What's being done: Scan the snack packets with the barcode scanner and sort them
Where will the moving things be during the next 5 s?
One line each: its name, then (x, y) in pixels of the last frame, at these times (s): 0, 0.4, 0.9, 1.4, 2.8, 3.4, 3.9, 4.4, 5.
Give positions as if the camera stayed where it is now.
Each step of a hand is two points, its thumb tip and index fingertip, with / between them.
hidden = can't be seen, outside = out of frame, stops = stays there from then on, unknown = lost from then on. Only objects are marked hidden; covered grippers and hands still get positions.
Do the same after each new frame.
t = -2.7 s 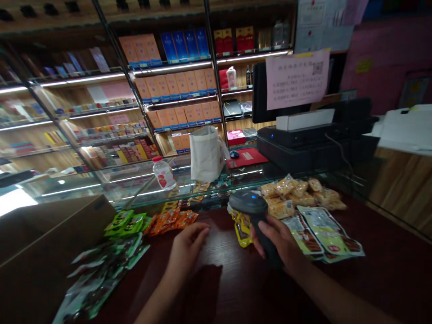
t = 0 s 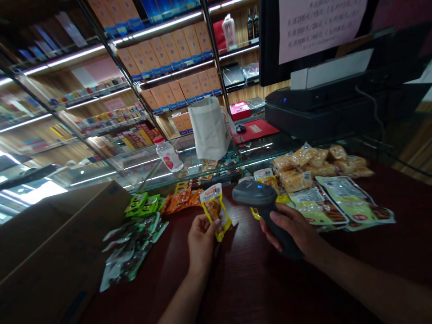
gray barcode scanner: (265, 212) (264, 212) (268, 213) (265, 218) (297, 181) (270, 204) (265, 209) stops
yellow snack packet: (216, 212) (216, 210) (216, 211) (206, 216) (162, 247) stops
yellow snack packet: hidden hidden hidden hidden (263, 193) (225, 206) (220, 204) (219, 204) (152, 236)
left hand: (220, 219)/(213, 219) (220, 219)/(212, 219) (219, 220)/(213, 217) (207, 222)/(200, 216) (268, 192)/(258, 199) (230, 225)/(225, 231) (224, 223)/(221, 230) (223, 223)/(222, 229) (148, 250)/(143, 250)
right hand: (268, 213)/(264, 225) (267, 214)/(264, 227) (270, 212)/(265, 224) (269, 218)/(263, 227) (300, 175)/(290, 192) (272, 202)/(268, 212) (267, 212)/(264, 226) (269, 211)/(268, 227) (266, 214)/(267, 229)

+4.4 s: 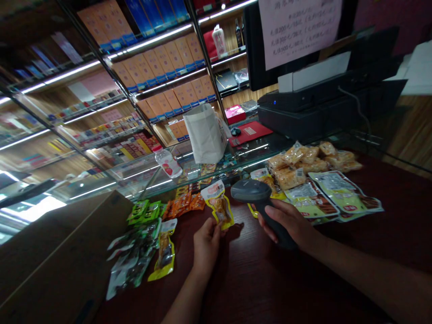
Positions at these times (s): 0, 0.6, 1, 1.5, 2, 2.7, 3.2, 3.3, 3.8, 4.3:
gray barcode scanner: (261, 206) (260, 209) (265, 206) (290, 176) (292, 172) (266, 196) (261, 207) (261, 207) (260, 209) (259, 212)
yellow snack packet: (219, 205) (156, 240) (160, 243) (151, 249) stops
yellow snack packet: hidden hidden hidden (264, 202) (256, 199) (222, 211) (214, 208) (215, 208) (215, 207) (204, 216)
left hand: (224, 223)/(223, 229) (153, 254)/(148, 254) (148, 254)/(144, 256) (218, 223)/(219, 221) (245, 201)/(244, 207) (228, 227)/(220, 230) (219, 227)/(215, 233) (219, 226)/(214, 234) (219, 225)/(214, 234) (204, 227)/(200, 231)
right hand: (264, 207)/(264, 223) (262, 210)/(264, 225) (266, 205)/(265, 217) (294, 173)/(284, 184) (294, 169)/(283, 178) (267, 193)/(262, 200) (262, 210)/(260, 218) (262, 210)/(261, 219) (261, 214)/(259, 222) (261, 215)/(262, 226)

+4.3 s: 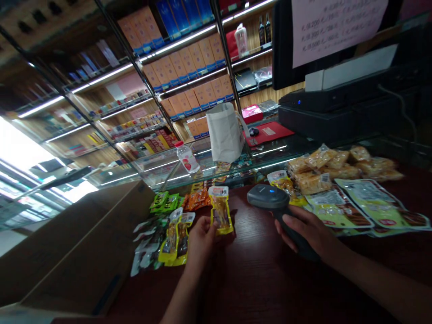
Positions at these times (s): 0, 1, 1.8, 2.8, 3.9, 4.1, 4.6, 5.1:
gray barcode scanner: (278, 212) (314, 179) (315, 179) (280, 208) (279, 212) (281, 209) (304, 189) (316, 178)
yellow snack packet: (221, 211) (203, 229) stops
yellow snack packet: (281, 184) (281, 184) (279, 179) (235, 211) (226, 210) (193, 216) (192, 226) (192, 230)
left hand: (220, 222)/(216, 225) (226, 220)/(223, 221) (280, 182)/(279, 186) (237, 215)/(231, 221) (223, 214)/(219, 216) (191, 216)/(186, 219) (183, 217)/(181, 218) (285, 194)/(274, 191)
right hand: (281, 216)/(281, 227) (319, 176)/(305, 185) (318, 174)/(307, 190) (281, 210)/(281, 222) (281, 213)/(281, 225) (284, 210)/(284, 222) (309, 184)/(294, 191) (321, 172)/(306, 183)

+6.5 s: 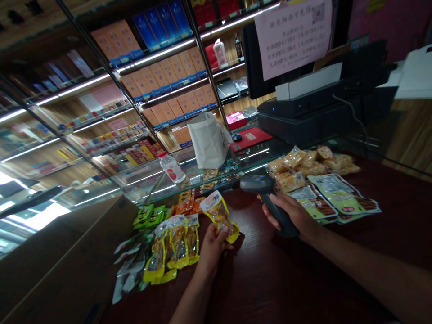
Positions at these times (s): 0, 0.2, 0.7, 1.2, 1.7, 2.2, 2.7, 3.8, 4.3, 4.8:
gray barcode scanner: (268, 199) (266, 200) (259, 211) (258, 212) (260, 212) (262, 208) (269, 192) (320, 154) (296, 171) (261, 207)
yellow snack packet: (220, 217) (220, 217) (222, 216) (223, 216) (202, 212) (167, 235) (167, 244) stops
pale green snack pouch: (313, 203) (313, 203) (313, 203) (313, 203) (313, 203) (313, 203) (313, 203) (297, 208) (262, 231) (224, 214)
left hand: (231, 226)/(225, 227) (233, 227)/(227, 222) (234, 228)/(227, 222) (235, 228)/(227, 221) (211, 225)/(205, 224) (167, 242)/(167, 242) (200, 223)/(195, 215) (288, 212)/(288, 215) (254, 236)/(246, 242) (225, 230)/(220, 237)
right hand: (269, 195)/(262, 201) (268, 197)/(259, 202) (263, 216)/(263, 226) (262, 218)/(264, 229) (262, 214)/(263, 225) (267, 210)/(259, 215) (274, 196)/(266, 201) (333, 152)/(307, 158) (302, 170)/(287, 176) (261, 207)/(266, 219)

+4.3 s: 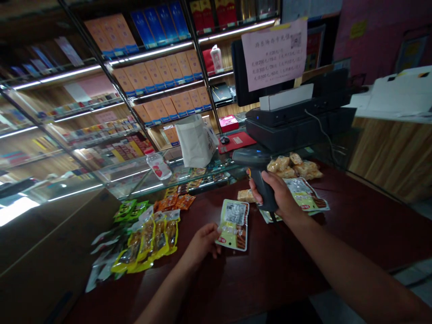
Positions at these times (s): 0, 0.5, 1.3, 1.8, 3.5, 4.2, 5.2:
gray barcode scanner: (258, 174) (232, 204) (230, 212) (228, 215) (285, 180) (302, 170) (292, 175)
pale green snack pouch: (233, 225) (203, 211) (205, 210) (203, 211) (90, 295) stops
pale green snack pouch: (271, 212) (271, 212) (271, 212) (271, 212) (271, 212) (271, 202) (254, 219)
left hand: (225, 229)/(218, 235) (201, 224)/(196, 231) (202, 223)/(199, 232) (200, 225)/(196, 233) (131, 279)/(125, 280) (250, 198)/(251, 205) (244, 221)/(243, 222)
right hand: (261, 172)/(252, 177) (231, 203)/(235, 214) (230, 213)/(230, 223) (229, 215)/(230, 224) (289, 182)/(273, 181) (311, 170)/(290, 172) (300, 174)/(283, 179)

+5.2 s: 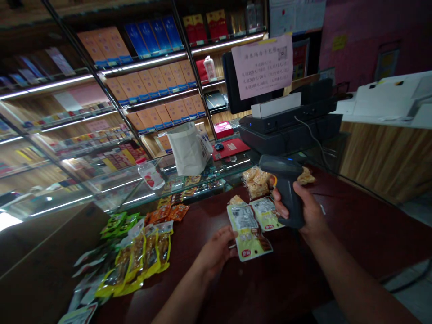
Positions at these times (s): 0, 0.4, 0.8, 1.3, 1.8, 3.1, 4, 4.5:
gray barcode scanner: (284, 184) (256, 205) (250, 210) (249, 213) (245, 219) (250, 221) (252, 221) (251, 217)
pale green snack pouch: (248, 231) (212, 235) (214, 239) (207, 228) (205, 227) (185, 236) outside outside
left hand: (240, 233)/(239, 233) (206, 237)/(202, 246) (210, 245)/(206, 250) (207, 243)/(204, 251) (205, 243)/(204, 249) (184, 247)/(184, 251) outside outside
right hand: (292, 183)/(276, 187) (259, 204)/(254, 213) (251, 209)/(249, 219) (251, 214)/(245, 217) (247, 223)/(244, 232) (250, 221)/(246, 223) (251, 219)/(249, 229) (252, 216)/(247, 220)

